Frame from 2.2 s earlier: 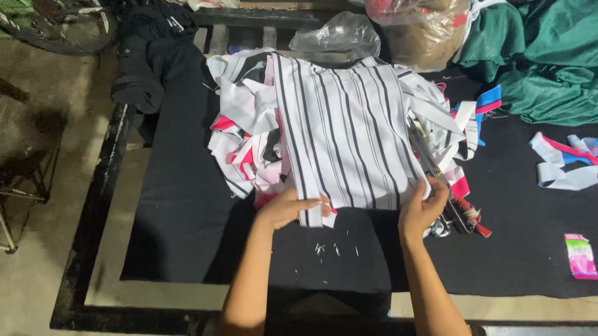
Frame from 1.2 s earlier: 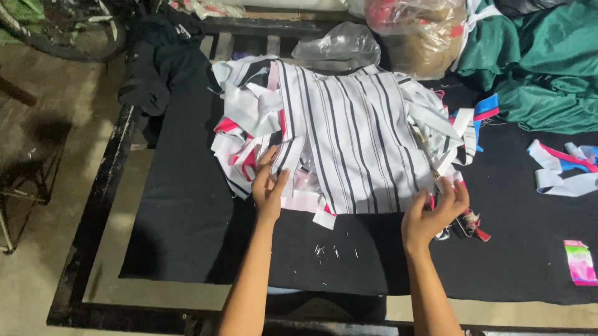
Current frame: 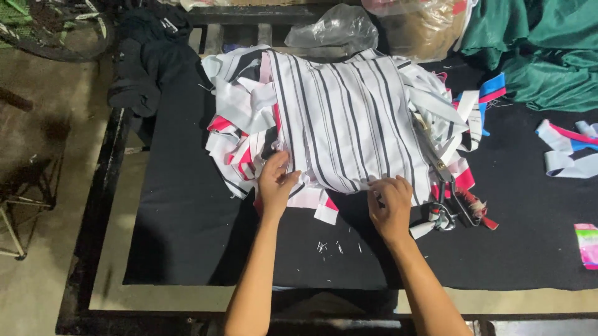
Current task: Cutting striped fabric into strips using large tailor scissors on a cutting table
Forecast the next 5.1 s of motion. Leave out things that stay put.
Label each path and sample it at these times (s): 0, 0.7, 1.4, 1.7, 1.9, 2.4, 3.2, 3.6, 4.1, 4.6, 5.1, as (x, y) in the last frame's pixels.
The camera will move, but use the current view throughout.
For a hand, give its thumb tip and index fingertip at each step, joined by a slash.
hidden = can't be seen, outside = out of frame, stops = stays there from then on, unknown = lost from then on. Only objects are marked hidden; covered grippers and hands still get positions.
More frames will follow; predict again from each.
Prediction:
white fabric with black stripes: (346, 126) (345, 131) (341, 131) (339, 136) (339, 138) (349, 183) (349, 140) (350, 143) (344, 164) (349, 180) (349, 191)
left hand: (299, 171)/(282, 152) (300, 173)/(290, 170) (301, 173)/(289, 181) (305, 172)/(301, 169) (307, 173)/(305, 180) (305, 208)/(311, 203) (318, 177)/(299, 164) (309, 170)/(299, 165) (302, 167)/(296, 167) (301, 175)/(300, 172) (312, 173)/(303, 166)
right hand: (372, 188)/(369, 190) (363, 198)/(364, 193) (353, 202)/(356, 187) (356, 204)/(359, 196) (351, 199)/(357, 200) (388, 203)/(374, 197) (354, 201)/(354, 183) (351, 204)/(347, 192) (345, 200)/(348, 199) (374, 185)/(384, 178) (389, 191)/(389, 184)

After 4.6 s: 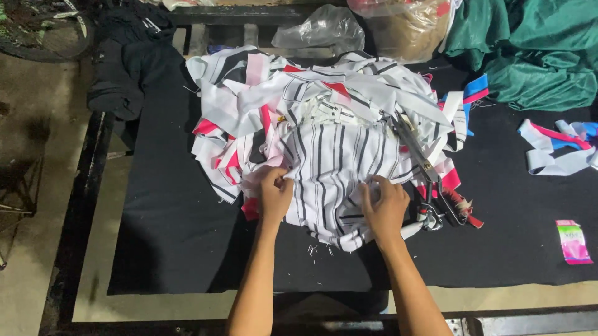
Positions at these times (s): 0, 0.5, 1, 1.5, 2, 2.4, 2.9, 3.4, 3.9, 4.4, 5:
white fabric with black stripes: (338, 182) (338, 193) (337, 198) (332, 204) (342, 171) (350, 146) (350, 149) (351, 146) (351, 149) (354, 148) (342, 146)
left hand: (290, 178)/(289, 174) (300, 176)/(291, 169) (296, 172)/(286, 174) (293, 184)/(285, 175) (287, 113)/(277, 97) (292, 163)/(279, 154) (304, 174)/(289, 162) (298, 171)/(290, 163) (301, 171)/(293, 163) (300, 174)/(295, 166) (295, 169)/(290, 170)
right hand: (363, 186)/(372, 179) (378, 192)/(377, 184) (380, 192)/(383, 188) (374, 196)/(371, 186) (399, 106)/(399, 97) (375, 139)/(389, 119) (362, 192)/(372, 172) (352, 165)/(355, 151) (313, 92)/(314, 79) (307, 75)/(309, 74) (303, 102)/(305, 72)

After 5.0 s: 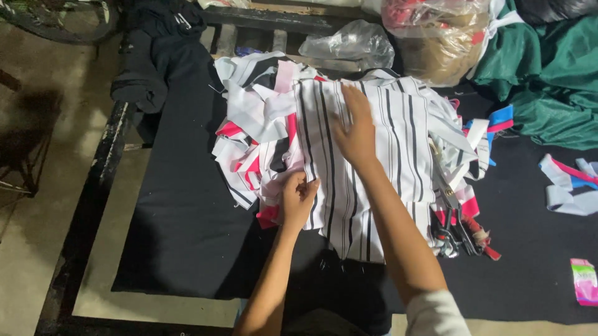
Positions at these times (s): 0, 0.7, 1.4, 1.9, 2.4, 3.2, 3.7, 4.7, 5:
large tailor scissors: (448, 194) (447, 192) (447, 195) (445, 198) (446, 198) (426, 197) (353, 228) (332, 224) (328, 211)
left hand: (318, 181)/(312, 181) (309, 181)/(308, 185) (321, 179)/(314, 183) (310, 182)/(313, 185) (313, 180)/(318, 182) (315, 180)/(309, 173) (312, 180)/(314, 173) (314, 181)/(312, 194) (312, 180)/(314, 182)
right hand: (336, 115)/(343, 86) (449, 226)/(460, 212) (449, 240)/(464, 214) (443, 243)/(454, 220) (432, 235)/(447, 220) (442, 247)/(418, 209) (375, 251)/(338, 255) (336, 263)/(324, 257) (324, 248)/(322, 238)

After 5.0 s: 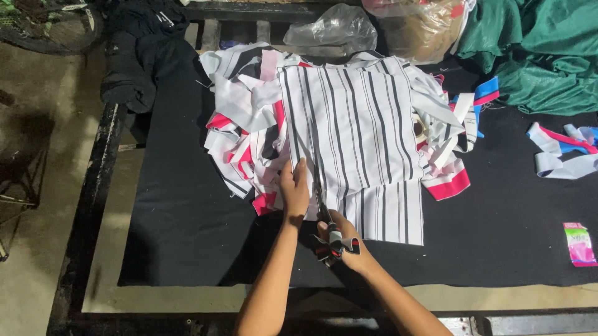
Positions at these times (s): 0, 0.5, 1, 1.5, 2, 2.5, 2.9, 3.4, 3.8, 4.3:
right hand: (318, 227)/(316, 219) (314, 223)/(317, 229) (319, 227)/(312, 217) (317, 229)/(312, 219) (318, 228)/(312, 217) (318, 229)/(311, 218) (316, 228)/(312, 219) (314, 229)/(313, 225) (314, 228)/(316, 231) (314, 229)/(322, 236)

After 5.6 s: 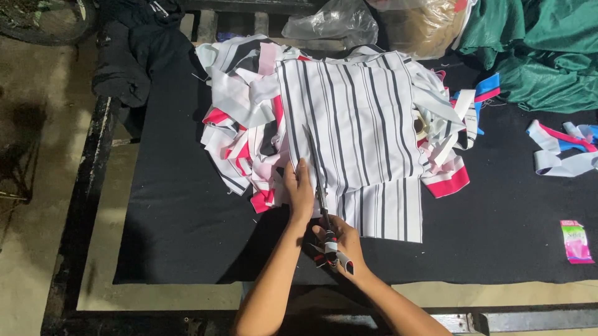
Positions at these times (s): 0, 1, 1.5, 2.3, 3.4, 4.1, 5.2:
large tailor scissors: (320, 194) (444, 163) (443, 164) (446, 163) (446, 163) (446, 163) (441, 159)
left hand: (301, 163)/(290, 160) (282, 152)/(276, 140) (284, 153)/(283, 144) (286, 159)/(285, 154) (300, 147)/(295, 132) (302, 159)/(281, 149) (300, 155)/(296, 149)
right hand: (315, 227)/(320, 231) (439, 191)/(451, 184) (440, 189)/(447, 182) (418, 207)/(414, 197) (405, 184)/(410, 167) (379, 201)/(378, 193) (411, 189)/(440, 176)

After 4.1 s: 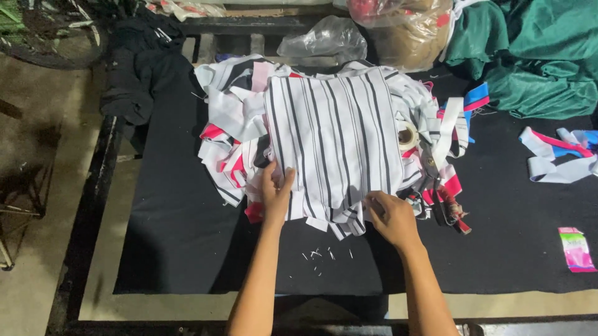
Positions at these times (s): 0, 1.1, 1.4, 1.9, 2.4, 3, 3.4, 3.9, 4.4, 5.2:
large tailor scissors: (431, 166) (429, 164) (429, 165) (430, 162) (429, 163) (429, 168) (429, 163) (407, 166) (339, 192) (317, 209)
left hand: (292, 169)/(273, 160) (289, 165)/(286, 160) (286, 169)/(286, 166) (285, 165)/(277, 165) (286, 167)/(277, 167) (286, 165)/(278, 164) (285, 165)/(275, 166) (284, 161)/(270, 165) (286, 163)/(287, 165) (290, 166)/(285, 164)
right hand: (368, 208)/(367, 200) (402, 195)/(429, 181) (398, 199)/(429, 183) (423, 201)/(437, 178) (421, 201)/(439, 176) (432, 198)/(442, 177) (452, 185)/(423, 189) (417, 190)/(418, 197) (364, 215)/(338, 209) (354, 241)/(315, 230)

